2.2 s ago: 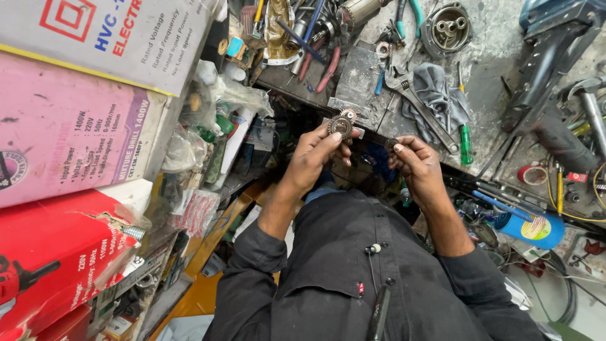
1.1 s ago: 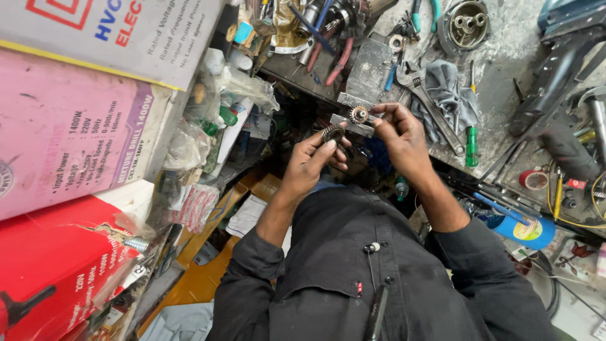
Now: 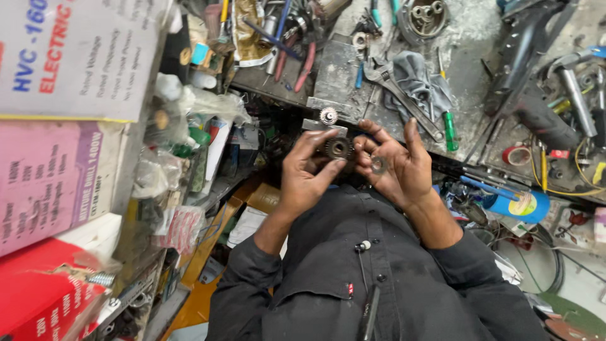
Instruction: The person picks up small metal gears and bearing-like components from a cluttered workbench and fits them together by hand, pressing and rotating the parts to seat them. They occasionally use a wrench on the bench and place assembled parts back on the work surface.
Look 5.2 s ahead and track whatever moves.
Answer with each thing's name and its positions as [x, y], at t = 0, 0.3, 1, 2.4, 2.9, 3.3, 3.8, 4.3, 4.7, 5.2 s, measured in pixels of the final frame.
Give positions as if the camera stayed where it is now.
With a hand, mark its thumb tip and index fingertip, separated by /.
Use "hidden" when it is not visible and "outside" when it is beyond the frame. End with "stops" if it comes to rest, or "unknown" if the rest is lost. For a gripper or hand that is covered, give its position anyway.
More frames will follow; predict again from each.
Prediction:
dark helical ring gear: [338, 148] [336, 155] [348, 154] [301, 149] [298, 152] [294, 149] [317, 150] [295, 145] [297, 149] [301, 146]
dark metal washer: [379, 164] [390, 167] [402, 162] hidden hidden hidden hidden hidden hidden hidden
small metal bushing: hidden hidden hidden hidden [334, 121] [335, 120] [369, 151] [339, 119] stops
left hand: [341, 162]/[336, 131] [340, 168]/[333, 138] [351, 167]/[346, 138] [309, 161]/[296, 134] [307, 163]/[294, 138] [303, 160]/[292, 135] [324, 165]/[315, 136] [303, 156]/[290, 130] [306, 160]/[293, 134] [308, 159]/[296, 131]
right hand: [415, 119]/[361, 126] [430, 129]/[381, 132] [401, 158]/[402, 145] [385, 125]/[391, 114] [330, 132]/[335, 115] [335, 128]/[341, 112] [379, 150]/[366, 145] [343, 126]/[345, 112] [331, 129]/[332, 112] [331, 127]/[335, 113]

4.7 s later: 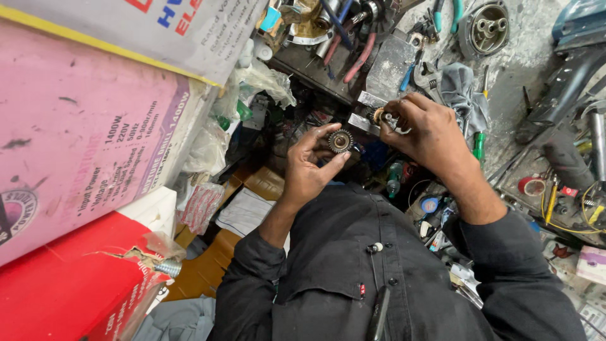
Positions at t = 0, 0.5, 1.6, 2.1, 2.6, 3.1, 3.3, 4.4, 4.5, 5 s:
dark helical ring gear: [340, 141] [344, 139] [395, 147] [420, 173] [430, 178] [431, 177] [429, 176] [406, 170] stops
left hand: [346, 154]/[339, 125] [348, 153]/[343, 123] [397, 165]/[399, 131] [426, 189]/[431, 159] [434, 192]/[441, 165] [433, 192]/[447, 164] [431, 191]/[445, 163] [404, 183]/[415, 155] stops
right hand: [381, 128]/[387, 111] [381, 125]/[388, 112] [410, 157]/[407, 142] [429, 179]/[422, 165] [441, 184]/[431, 167] [432, 182]/[436, 162] [429, 180]/[434, 158] [404, 175]/[422, 151] [405, 175]/[422, 152] [406, 176]/[415, 159]

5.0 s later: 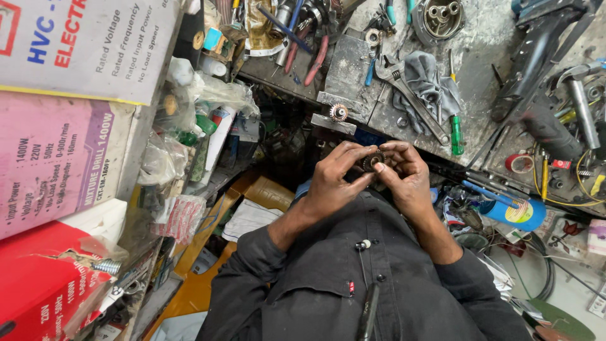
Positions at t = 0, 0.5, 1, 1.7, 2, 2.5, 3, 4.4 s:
dark helical ring gear: [373, 161] [372, 162] [370, 164] [372, 163] [373, 161] [367, 156] [349, 157] [314, 105]
left hand: [372, 174]/[374, 146] [370, 174]/[373, 147] [368, 175]/[370, 149] [367, 175]/[370, 151] [369, 168]/[371, 152] [363, 167]/[362, 149] [346, 170]/[342, 140] [321, 117]/[308, 94]
right hand: [377, 166]/[383, 148] [375, 165]/[381, 149] [372, 165]/[382, 147] [372, 164]/[372, 151] [375, 162]/[379, 155] [370, 160]/[371, 150] [357, 160]/[359, 143] [351, 126]/[347, 107]

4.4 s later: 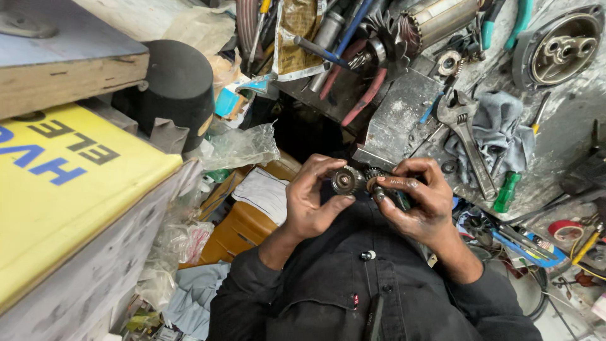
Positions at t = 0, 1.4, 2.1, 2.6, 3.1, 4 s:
dark helical ring gear: [346, 180] [343, 190] [388, 234] [385, 226] [382, 218] [387, 225]
left hand: [351, 198]/[341, 164] [329, 197]/[343, 183] [376, 242]/[381, 229] [376, 232]/[378, 226] [375, 218]/[381, 216] [380, 242]/[380, 231]
right hand: [383, 196]/[384, 179] [381, 201]/[395, 184] [398, 245]/[396, 228] [387, 229]/[387, 218] [384, 221]/[383, 213] [396, 220]/[389, 212]

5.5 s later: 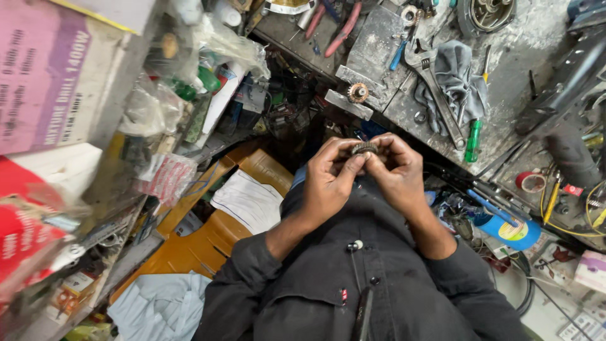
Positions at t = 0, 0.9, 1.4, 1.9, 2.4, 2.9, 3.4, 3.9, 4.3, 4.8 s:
dark helical ring gear: [365, 150] [391, 149] [404, 152] [402, 151] [371, 123] [360, 89] [360, 89] [359, 90] [379, 98] [407, 125]
left hand: [362, 154]/[365, 146] [391, 153]/[387, 145] [394, 155]/[398, 144] [388, 156]/[395, 149] [369, 138]/[362, 113] [353, 105]/[355, 75] [351, 104]/[361, 71] [353, 104]/[357, 75] [372, 116]/[382, 81] [404, 128]/[414, 115]
right hand: [368, 154]/[370, 147] [384, 154]/[392, 146] [410, 154]/[402, 145] [408, 155]/[405, 138] [381, 140]/[381, 110] [364, 103]/[369, 76] [364, 101]/[366, 74] [368, 100]/[368, 73] [386, 108]/[392, 82] [440, 153]/[440, 140]

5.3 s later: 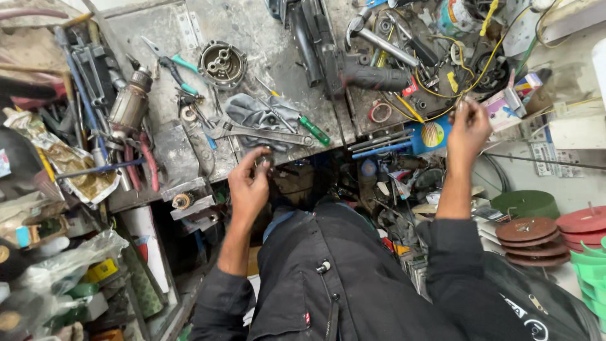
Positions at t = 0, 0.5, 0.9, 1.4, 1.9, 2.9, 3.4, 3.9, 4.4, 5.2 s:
dark helical ring gear: [264, 162] [256, 154] [250, 149] [244, 152] stops
shiny gear on a short shaft: hidden hidden [446, 75] [313, 159] [290, 172] [291, 172] [280, 168] [272, 171] [277, 169] [282, 173]
left hand: [266, 163]/[268, 152] [253, 151]/[247, 143] [252, 149]/[243, 143] [306, 177]/[294, 152] [293, 184]/[279, 164] [298, 183]/[287, 170] [288, 180]/[283, 168] [285, 183]/[277, 165] [284, 180]/[272, 162] [291, 183]/[278, 167]
right hand: [463, 95]/[463, 90] [410, 75]/[429, 64] [440, 78]/[455, 63] [317, 169]/[318, 149] [298, 170]/[296, 164] [304, 170]/[294, 162] [294, 167]/[285, 156] [288, 172]/[277, 164] [290, 160]/[282, 153] [290, 171]/[287, 166]

